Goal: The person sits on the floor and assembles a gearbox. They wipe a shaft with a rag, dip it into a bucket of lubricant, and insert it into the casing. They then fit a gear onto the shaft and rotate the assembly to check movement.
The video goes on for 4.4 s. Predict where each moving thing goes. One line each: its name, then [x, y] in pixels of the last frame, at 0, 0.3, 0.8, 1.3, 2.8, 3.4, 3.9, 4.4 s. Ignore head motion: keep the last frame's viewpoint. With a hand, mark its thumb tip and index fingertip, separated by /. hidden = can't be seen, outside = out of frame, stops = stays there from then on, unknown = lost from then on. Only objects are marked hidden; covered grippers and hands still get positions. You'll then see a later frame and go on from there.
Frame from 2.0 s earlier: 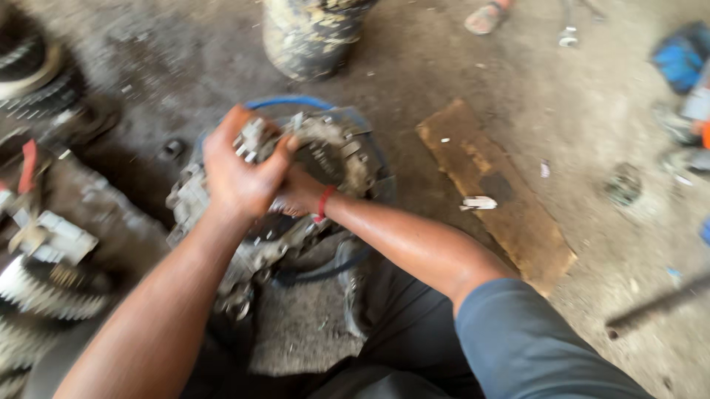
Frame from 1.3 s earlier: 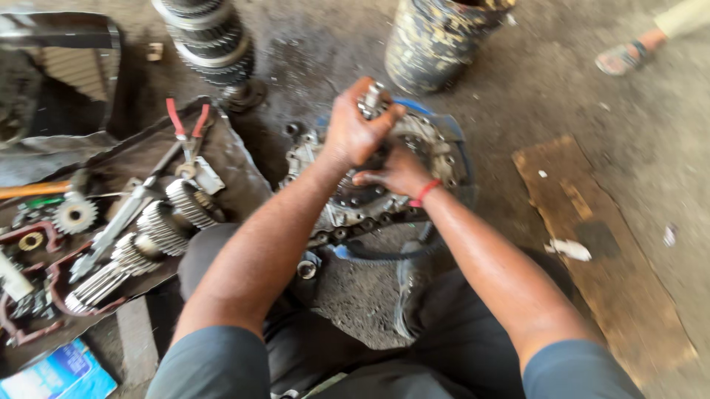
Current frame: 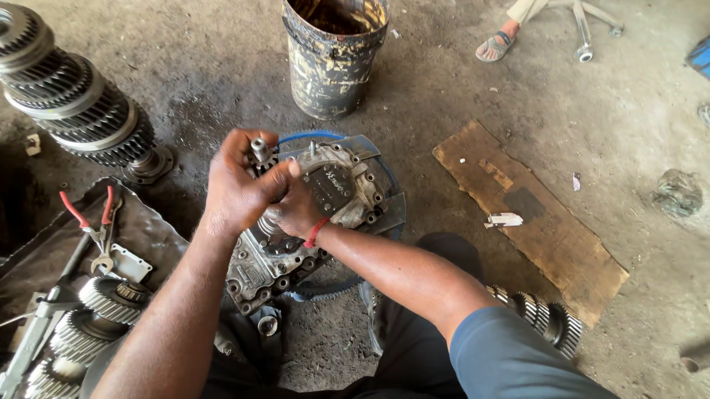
metal gearbox cover with splined shaft: [300, 222] [298, 209] [279, 236] [277, 230] [280, 224] [289, 242] [289, 233] [288, 232]
left hand: [295, 174]/[270, 151] [285, 136]/[275, 151] [284, 153]/[272, 154] [288, 152]/[279, 161] [282, 137]/[272, 145] [300, 165]/[288, 165] [297, 156]/[286, 162] [294, 156]/[283, 161]
right hand: [256, 201]/[264, 185] [250, 205]/[257, 195] [278, 218]/[250, 184] [246, 221]/[247, 191] [250, 213]/[254, 191] [299, 240]/[280, 224] [266, 228]/[267, 197] [271, 237]/[265, 222]

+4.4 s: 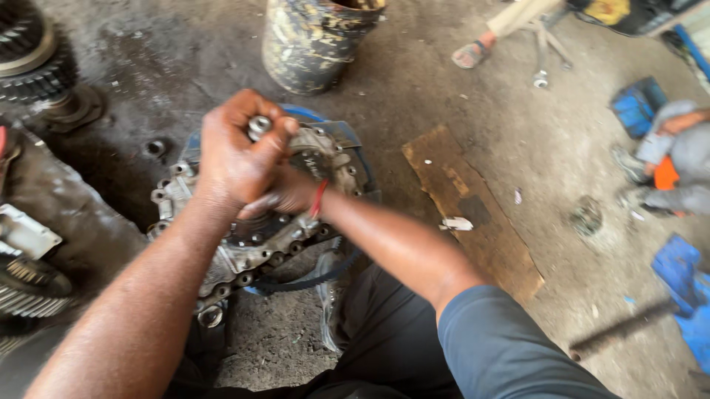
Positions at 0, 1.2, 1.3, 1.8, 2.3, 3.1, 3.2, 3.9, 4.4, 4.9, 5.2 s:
metal gearbox cover with splined shaft: [264, 211] [251, 207] [247, 205] [255, 200] [263, 217] [284, 218] [289, 211] [285, 209] [294, 205] [279, 196] [271, 201]
dark grey piece of emery cloth: hidden hidden hidden hidden [321, 154] [287, 182] [282, 174] [287, 174] [280, 178] hidden hidden
left hand: [289, 123]/[275, 127] [292, 116]/[272, 117] [296, 122]/[274, 121] [290, 114]/[273, 118] [292, 135]/[256, 116] [286, 124]/[265, 122] [290, 111]/[271, 113] [300, 126]/[278, 129] [313, 132]/[283, 126] [296, 137]/[274, 141] [305, 147]/[288, 145]
right hand: [239, 213]/[232, 194] [242, 206]/[243, 185] [251, 215]/[245, 192] [239, 207]/[242, 190] [306, 190]/[308, 142] [283, 214]/[284, 159] [279, 211]/[277, 159] [279, 206]/[282, 161] [262, 208]/[265, 168] [244, 196]/[239, 169] [244, 191]/[251, 168]

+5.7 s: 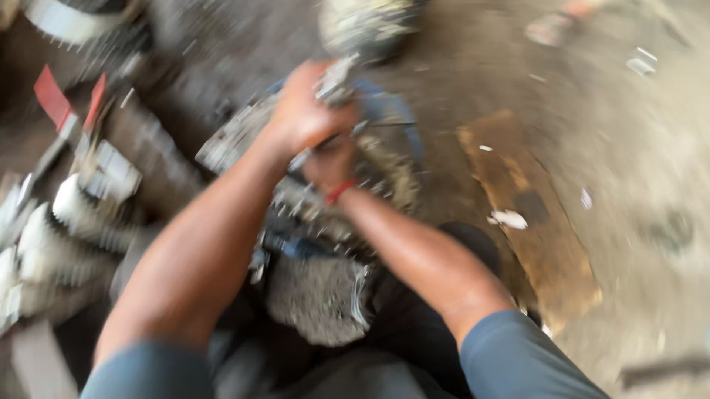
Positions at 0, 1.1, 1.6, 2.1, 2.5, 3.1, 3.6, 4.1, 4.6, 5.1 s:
metal gearbox cover with splined shaft: [316, 172] [307, 162] [311, 170] [372, 155] [341, 163] [315, 160] [318, 156] [318, 161] [317, 171] [322, 154]
dark grey piece of emery cloth: hidden hidden [321, 123] [357, 100] [345, 90] [330, 120] [341, 113] hidden hidden hidden
left hand: [358, 114]/[352, 95] [353, 86]/[342, 72] [341, 80]/[334, 65] unknown
right hand: [308, 135]/[313, 119] [310, 124]/[316, 97] [303, 147]/[313, 94] [343, 132]/[358, 90] [325, 116]/[352, 75] [329, 161]/[313, 82] [315, 124]/[322, 101] [304, 114]/[317, 99] [322, 125]/[319, 103] [320, 110]/[325, 98]

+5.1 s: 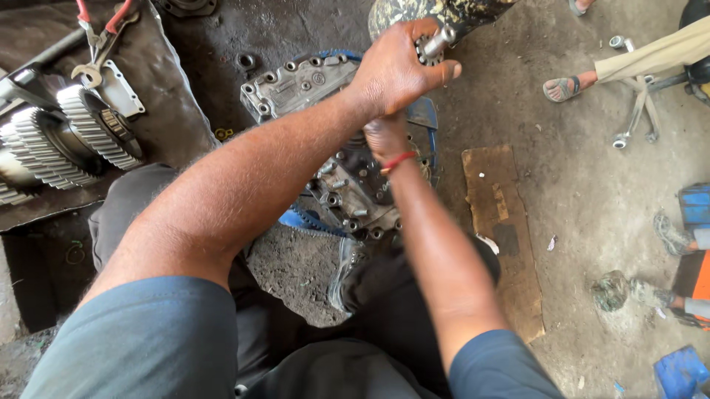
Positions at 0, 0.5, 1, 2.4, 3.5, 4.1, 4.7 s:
metal gearbox cover with splined shaft: [344, 150] [331, 143] [342, 160] [336, 146] [339, 153] [332, 147] [358, 145]
left hand: [453, 76]/[431, 60] [454, 77]/[435, 52] [441, 85]/[419, 74] [421, 72]/[402, 63] [452, 72]/[432, 45] [444, 68]/[430, 25] [355, 99]/[345, 71]
right hand: [350, 109]/[357, 99] [338, 106]/[353, 98] [351, 143]/[350, 128] [331, 104]/[346, 98] [351, 116]/[355, 95] [342, 105]/[348, 92] [412, 149]/[419, 123]

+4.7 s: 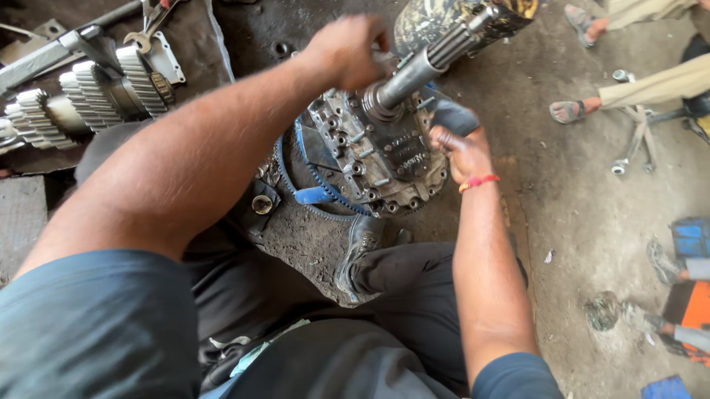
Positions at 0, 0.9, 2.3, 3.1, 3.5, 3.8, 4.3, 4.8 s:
metal gearbox cover with splined shaft: [383, 122] [365, 115] [383, 133] stops
dark grey piece of emery cloth: [454, 116] [421, 145] [402, 156] [413, 110] [401, 94] [401, 90] [418, 93] [401, 125]
left hand: [387, 80]/[381, 56] [393, 80]/[369, 26] [379, 80]/[372, 59] [393, 103]/[397, 86] [391, 101]/[391, 91] [389, 70]/[393, 59] [410, 70]/[402, 78] [407, 106]/[402, 98]
right hand: [430, 133]/[437, 112] [411, 156]/[427, 143] [395, 170]/[406, 152] [398, 126]/[418, 106] [396, 111]/[403, 99] [406, 105]/[409, 96] [409, 105]/[413, 102] [404, 108]/[414, 98]

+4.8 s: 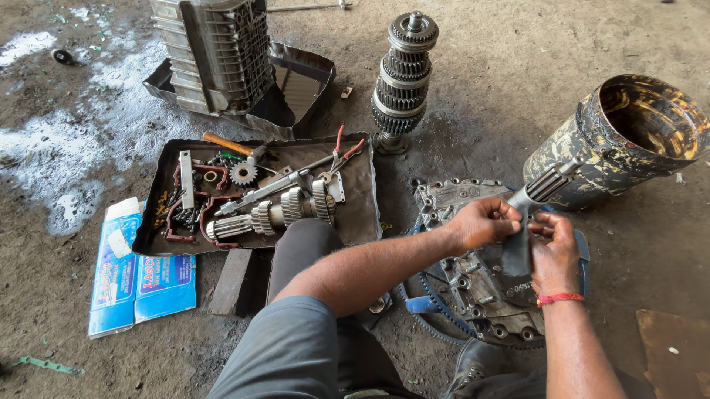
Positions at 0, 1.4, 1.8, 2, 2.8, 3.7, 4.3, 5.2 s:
dark grey piece of emery cloth: [517, 246] [489, 226] [491, 226] [494, 225] [492, 219] hidden hidden hidden
left hand: [518, 228]/[515, 221] [480, 221]/[471, 203] [484, 222]/[478, 200] [489, 229]/[483, 205] [510, 230]/[494, 198] [517, 204]/[502, 192] [525, 198]/[510, 187] [515, 213]/[514, 200]
right hand: [521, 230]/[533, 222] [494, 239]/[501, 231] [493, 239]/[501, 227] [498, 242]/[506, 231] [520, 232]/[528, 231] [540, 230]/[544, 230] [531, 229]/[536, 231] [520, 239]/[526, 240]

